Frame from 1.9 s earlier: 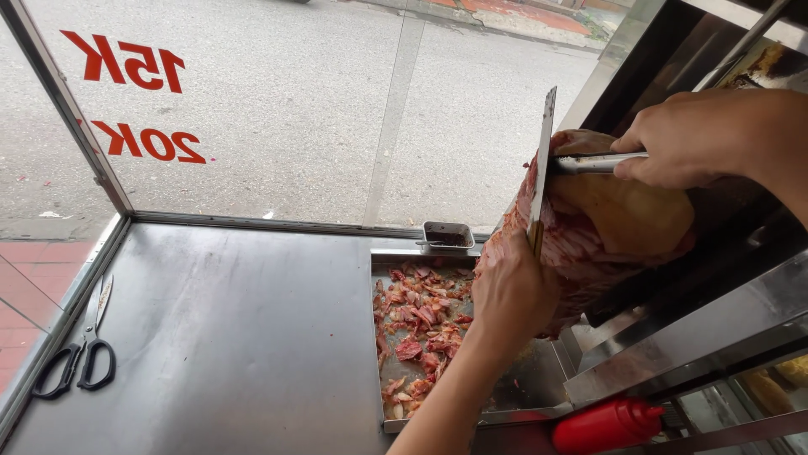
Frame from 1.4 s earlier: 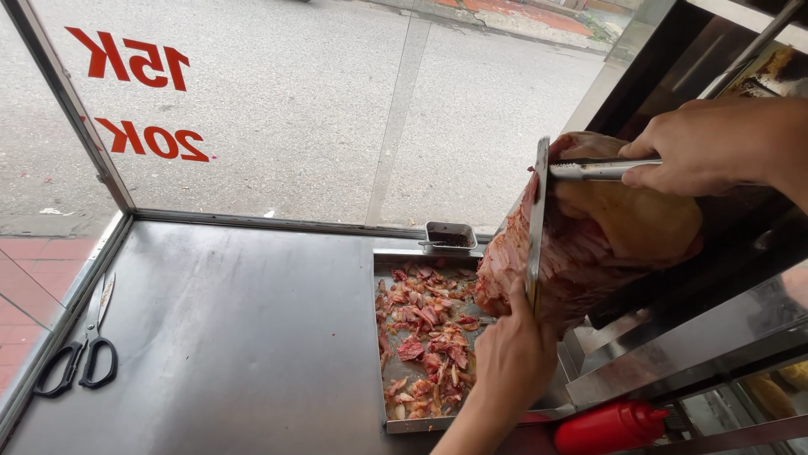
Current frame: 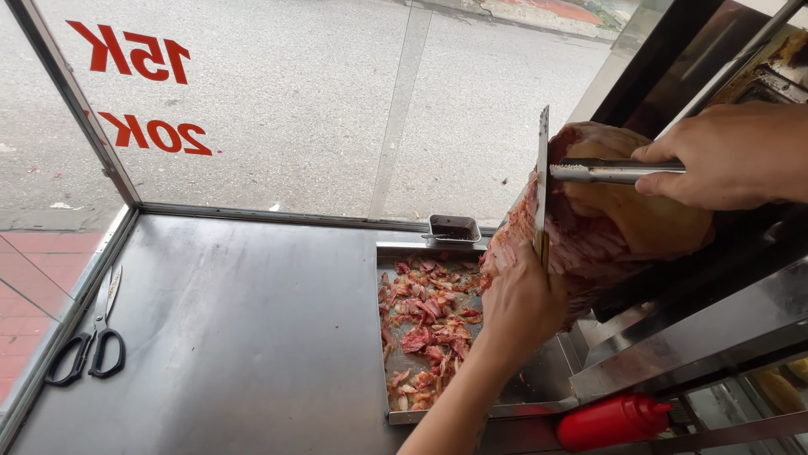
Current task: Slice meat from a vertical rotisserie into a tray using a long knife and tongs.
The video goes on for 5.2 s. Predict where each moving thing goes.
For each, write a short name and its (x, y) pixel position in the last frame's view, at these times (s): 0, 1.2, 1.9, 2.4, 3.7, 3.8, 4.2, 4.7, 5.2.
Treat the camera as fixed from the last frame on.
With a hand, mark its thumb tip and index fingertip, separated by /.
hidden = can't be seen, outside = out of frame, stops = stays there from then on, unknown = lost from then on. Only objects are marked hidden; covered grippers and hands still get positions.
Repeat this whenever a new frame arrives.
long knife with yellow handle: (542, 197) (545, 205) (536, 232) (541, 242) (528, 256) (522, 281) (517, 279) (513, 259) (511, 254)
metal tongs: (629, 172) (640, 177) (633, 181) (641, 186) (641, 183) (639, 187) (644, 193) (646, 195) (649, 198)
left hand: (551, 266)/(535, 263) (562, 267)/(540, 271) (548, 304)/(527, 294) (554, 319)/(525, 283) (531, 327)/(510, 310) (524, 360)/(498, 326) (520, 354)/(498, 329) (518, 326)/(505, 327) (512, 315)/(499, 319)
right hand: (647, 184)/(656, 158) (656, 192)/(667, 167) (652, 195)/(662, 171) (660, 199)/(669, 172) (658, 199)/(667, 170) (658, 201)/(664, 172) (666, 212)/(668, 180) (672, 217)/(670, 184) (673, 221)/(675, 186)

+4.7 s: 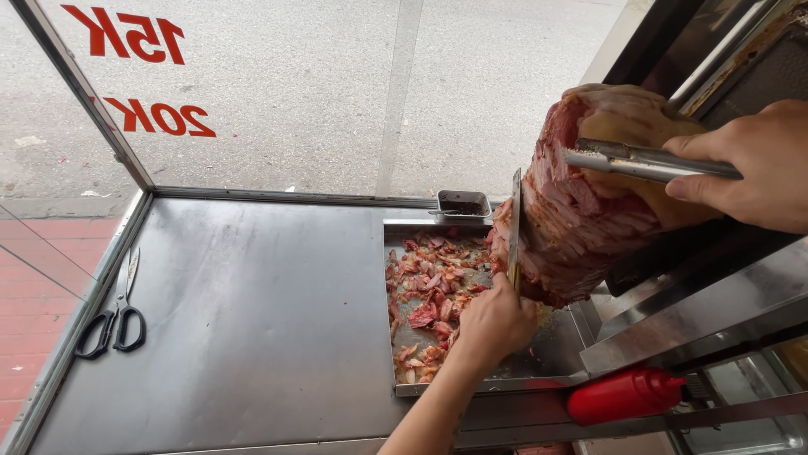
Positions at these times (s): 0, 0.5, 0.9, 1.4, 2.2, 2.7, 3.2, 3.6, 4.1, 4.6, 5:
long knife with yellow handle: (515, 234) (514, 229) (508, 234) (493, 275) (536, 168) (545, 121) (539, 142) (538, 139) (529, 187) (529, 196) (528, 193)
metal tongs: (654, 163) (656, 166) (669, 173) (680, 186) (636, 122) (632, 118) (624, 116) (622, 117) (616, 123) stops
left hand: (519, 302)/(506, 303) (513, 291)/(501, 295) (511, 290)/(498, 295) (495, 335)/(473, 315) (541, 258)/(504, 227) (542, 208)/(525, 195) (538, 229)/(520, 215) (542, 220)/(524, 216) (532, 273)/(511, 240) (532, 284)/(506, 248) (531, 277)/(501, 245)
right hand: (681, 186)/(681, 150) (681, 190)/(686, 152) (701, 197)/(687, 162) (710, 215)/(685, 190) (644, 137)/(664, 113) (642, 129)/(654, 114) (633, 130)/(643, 110) (635, 129)/(644, 112) (635, 135)/(644, 117) (636, 138)/(643, 116) (639, 141)/(645, 117)

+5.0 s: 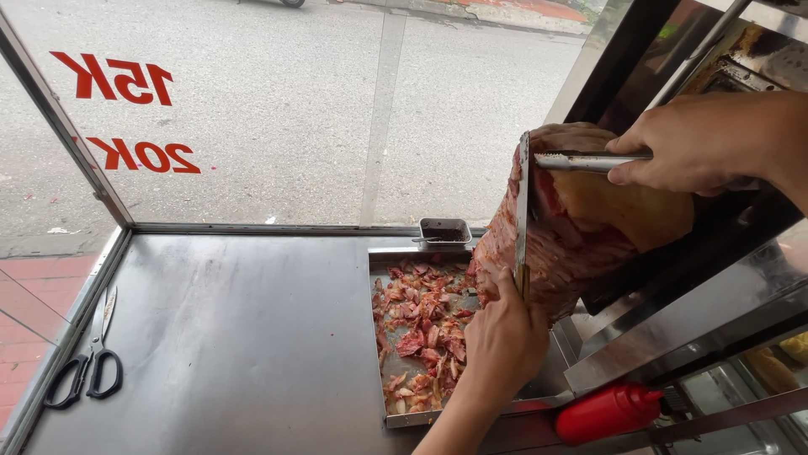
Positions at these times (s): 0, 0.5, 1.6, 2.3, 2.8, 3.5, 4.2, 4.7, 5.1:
long knife with yellow handle: (521, 225) (528, 209) (527, 220) (524, 198) (513, 244) (505, 242) (493, 298) (486, 287) (483, 284)
metal tongs: (603, 162) (608, 162) (623, 172) (635, 179) (635, 189) (637, 183) (640, 195) (645, 195) (649, 194)
left hand: (530, 307)/(498, 275) (541, 282)/(519, 267) (537, 293)/(509, 269) (546, 261)/(530, 269) (530, 324)/(494, 291) (514, 305)/(500, 299) (499, 372)/(477, 338) (494, 355)/(475, 342) (488, 348)/(470, 335)
right hand: (625, 176)/(627, 154) (618, 180)/(623, 154) (639, 190)/(648, 166) (655, 196)/(660, 169) (658, 212)/(660, 181) (663, 206)/(655, 172) (666, 218)/(655, 187) (666, 219)/(654, 194) (673, 221)/(656, 197)

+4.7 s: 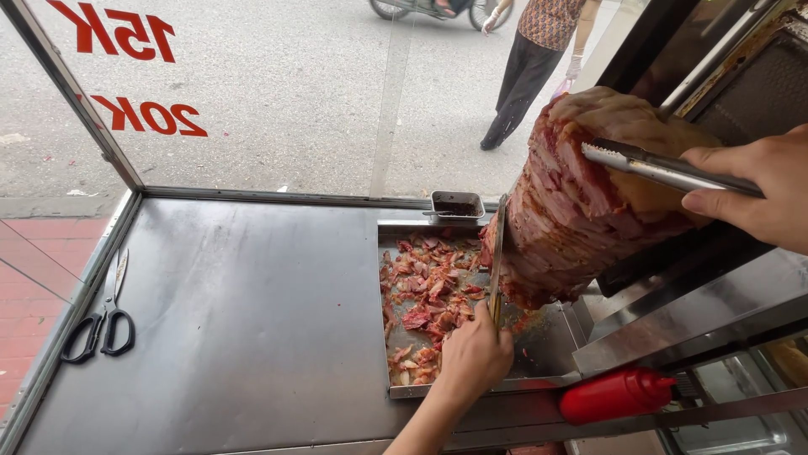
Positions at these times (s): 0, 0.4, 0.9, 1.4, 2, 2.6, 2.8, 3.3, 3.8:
long knife with yellow handle: (496, 263) (493, 260) (498, 236) (491, 250) (459, 322) (380, 300) (367, 295) (398, 282) (415, 337)
metal tongs: (672, 171) (677, 170) (684, 169) (677, 172) (680, 179) (468, 299) (466, 297) (444, 328) (473, 347)
left hand: (500, 330)/(482, 317) (495, 323)/(477, 310) (498, 289)/(488, 294) (494, 304)/(482, 303) (454, 387)/(447, 358) (363, 364)/(372, 346) (348, 352)/(359, 336) (376, 334)/(380, 339) (398, 369)/(395, 379)
right hand: (693, 197)/(682, 170) (700, 200)/(683, 173) (706, 203)/(683, 175) (699, 204)/(685, 168) (706, 228)/(712, 158) (463, 303)/(471, 312) (463, 293)/(457, 303) (448, 320)/(432, 328) (480, 333)/(463, 356)

